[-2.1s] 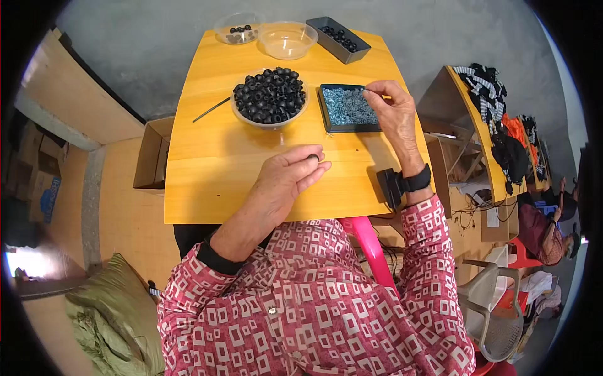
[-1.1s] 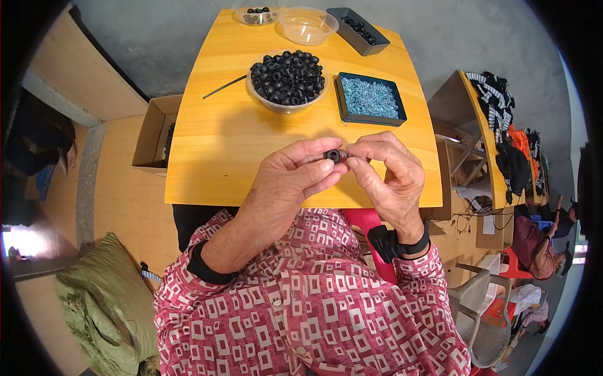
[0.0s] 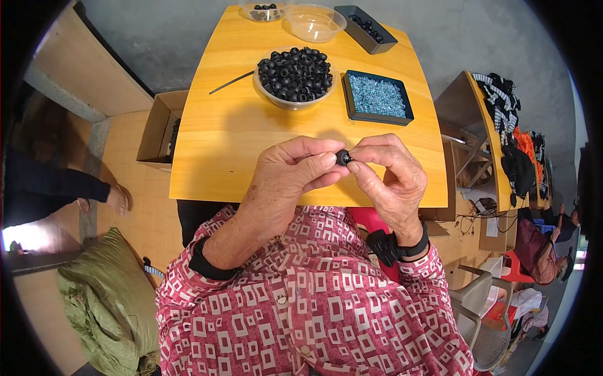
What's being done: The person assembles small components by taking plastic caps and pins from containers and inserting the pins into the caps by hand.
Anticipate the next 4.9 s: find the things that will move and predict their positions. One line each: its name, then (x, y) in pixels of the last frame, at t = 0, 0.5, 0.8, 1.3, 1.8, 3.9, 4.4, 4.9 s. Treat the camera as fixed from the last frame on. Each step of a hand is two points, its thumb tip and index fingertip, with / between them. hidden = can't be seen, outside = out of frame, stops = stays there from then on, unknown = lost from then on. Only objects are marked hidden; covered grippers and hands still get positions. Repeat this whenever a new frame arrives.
black round plastic cap: (343, 157) (343, 157) (335, 151) (337, 157) (332, 158) (318, 172) (307, 171) (303, 158)
left hand: (329, 155)/(337, 143) (337, 167)/(339, 147) (325, 153)/(332, 140) (326, 157)/(332, 146) (320, 158)/(328, 147) unknown
right hand: (353, 166)/(356, 157) (354, 168)/(358, 156) (362, 161)/(365, 151) (347, 167)/(353, 158) (343, 173)/(345, 161) (322, 186)/(325, 166) (312, 186)/(309, 157) (398, 43)/(395, 37)

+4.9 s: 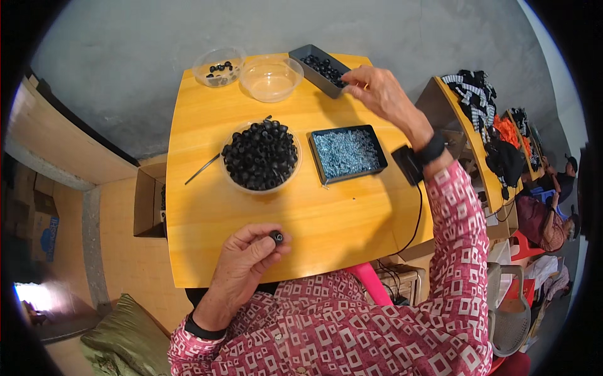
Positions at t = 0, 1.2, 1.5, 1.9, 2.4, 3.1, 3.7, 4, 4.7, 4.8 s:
black round plastic cap: (276, 237) (274, 243) (276, 241) (287, 238) (302, 245) (314, 248) (315, 247) (316, 248) (314, 247) (312, 244)
black plastic pin: hidden (294, 145) (295, 147) (304, 199) (317, 232) (322, 244) (324, 246) (326, 246) (320, 247) (318, 243)
left hand: (267, 240)/(274, 227) (264, 244)/(274, 234) (267, 242)/(277, 232) (279, 240)/(287, 227) (294, 249)/(301, 232) (303, 251)/(311, 236) (306, 250)/(312, 237) stops
right hand: (351, 88)/(348, 79) (306, 146)/(298, 138) (304, 148)/(298, 141) (311, 199)/(302, 189) (324, 237)/(321, 222) (326, 250)/(325, 239) (329, 253)/(331, 239) (329, 252)/(332, 238) (325, 252)/(326, 243) (323, 252)/(323, 243)

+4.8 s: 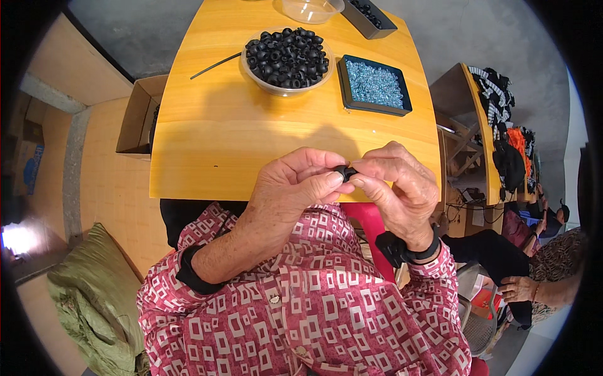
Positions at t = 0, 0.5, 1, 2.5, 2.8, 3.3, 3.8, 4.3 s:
black round plastic cap: (340, 173) (334, 169) (332, 173) (334, 174) (332, 177) (333, 179) (335, 182) (342, 186)
black plastic pin: (351, 171) (341, 168) hidden (338, 168) (335, 169) (340, 171) (338, 175) (348, 179)
left hand: (335, 176)/(339, 163) (328, 173)/(331, 161) (327, 170)/(335, 167) (328, 170)/(337, 168) (329, 173)/(340, 173) (330, 169)/(340, 176) (331, 178)/(335, 175) (336, 192)/(343, 180)
right hand: (353, 184)/(359, 171) (339, 179)/(347, 159) (335, 182)/(340, 164) (341, 178)/(344, 168) (334, 185)/(342, 169) (336, 186)/(345, 168) (330, 190)/(339, 163) (338, 190)/(351, 168)

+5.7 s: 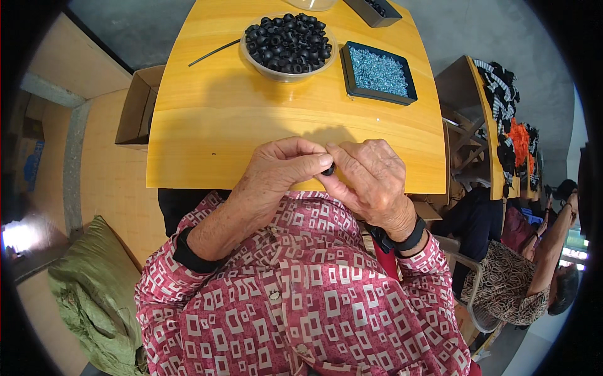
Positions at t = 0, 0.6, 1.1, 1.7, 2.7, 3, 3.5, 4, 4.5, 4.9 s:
black round plastic cap: (328, 169) (330, 169) (337, 168) hidden (328, 165) (338, 169) (335, 167) (205, 93) hidden hidden
left hand: (324, 158)/(328, 158) (325, 162)/(331, 159) (315, 132)/(331, 135) (331, 137)/(352, 145) (297, 130)/(318, 134) (307, 157)/(325, 157) (312, 164)/(323, 158) (193, 106)/(204, 94) (145, 119)/(153, 109) (166, 128)/(171, 116)
right hand: (328, 172)/(336, 148) (323, 171)/(334, 150) (331, 170)/(346, 158) (305, 182)/(314, 174) (318, 164)/(335, 160) (322, 169)/(339, 159) (322, 167)/(332, 142) (316, 159)/(311, 138) (305, 242)/(294, 243) unknown

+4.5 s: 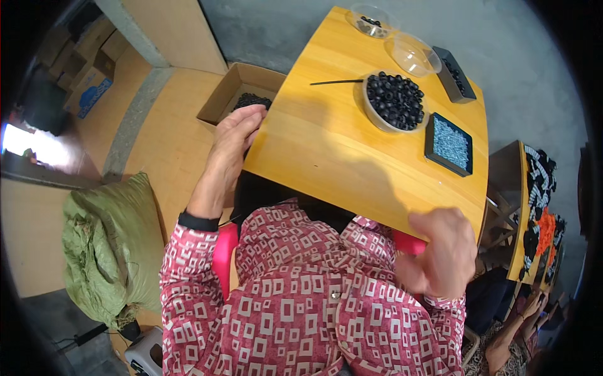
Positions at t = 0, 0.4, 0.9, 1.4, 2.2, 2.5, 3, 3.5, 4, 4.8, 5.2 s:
left hand: (255, 110)/(260, 105) (278, 127)/(283, 119) (280, 130)/(286, 124) (278, 129)/(285, 123) (276, 129)/(281, 124) (282, 135)/(287, 130) (287, 138)/(290, 134) stops
right hand: (395, 246)/(407, 236) (359, 352)/outside (360, 353)/outside (374, 281)/(380, 283) (405, 181)/(404, 174) (402, 178)/(402, 174) (403, 177)/(402, 172) (417, 110)/(414, 103) (371, 89)/(370, 87) (401, 106)/(401, 97) (414, 110)/(415, 100)

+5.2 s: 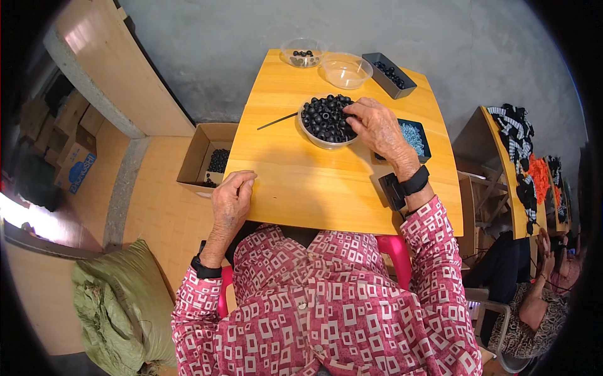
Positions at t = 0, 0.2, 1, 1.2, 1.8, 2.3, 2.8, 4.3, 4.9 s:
black round plastic cap: hidden hidden (335, 173) (344, 177) (363, 172) (367, 171) (362, 174) (341, 192) (340, 193)
left hand: (249, 181)/(252, 176) (250, 181)/(252, 176) (325, 170)/(327, 158) (332, 171)/(335, 159) (352, 170)/(355, 161) (358, 171)/(360, 161) (352, 169)/(355, 163) (335, 192)/(339, 184) (335, 193)/(339, 184)
right hand: (353, 121)/(351, 112) (348, 126)/(345, 116) (340, 182)/(336, 157) (349, 185)/(347, 165) (364, 182)/(373, 167) (367, 181)/(371, 164) (364, 181)/(369, 167) (396, 136)/(395, 130) (403, 136)/(403, 135)

